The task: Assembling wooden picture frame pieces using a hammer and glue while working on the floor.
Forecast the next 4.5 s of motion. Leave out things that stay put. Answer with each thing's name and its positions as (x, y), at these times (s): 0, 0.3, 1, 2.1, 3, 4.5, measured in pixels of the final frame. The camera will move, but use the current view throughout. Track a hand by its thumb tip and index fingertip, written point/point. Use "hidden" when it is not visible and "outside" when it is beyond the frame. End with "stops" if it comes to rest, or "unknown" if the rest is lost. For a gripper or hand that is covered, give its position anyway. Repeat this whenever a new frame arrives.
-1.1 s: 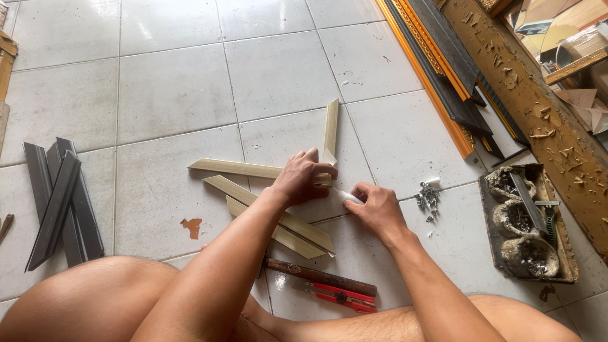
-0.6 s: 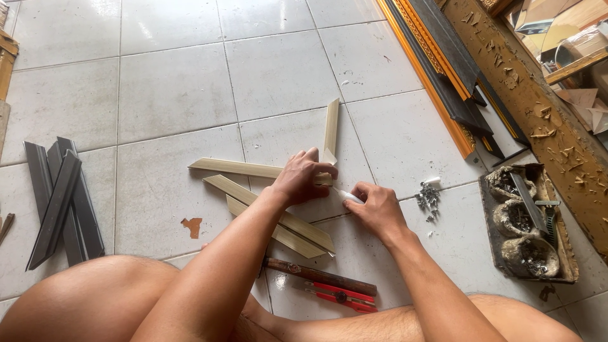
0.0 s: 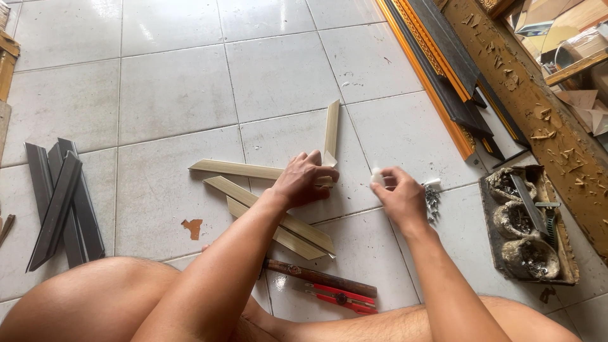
small white glue bottle: (378, 178) (392, 181) stops
long cream frame piece: (258, 172) (259, 172) (267, 175) (259, 175) (254, 176) (268, 136)
short cream frame piece: (331, 140) (331, 141) (340, 147) (329, 139) (327, 143) (376, 155)
left hand: (325, 191)/(334, 184) (325, 190)/(335, 184) (331, 197)/(341, 190) (329, 186)/(334, 182) (317, 190)/(308, 172) (324, 180)/(316, 174)
right hand: (371, 186)/(377, 178) (387, 188)/(396, 174) (337, 197)/(349, 194) (352, 187)/(351, 186) (359, 179)/(351, 197) (342, 187)/(343, 178)

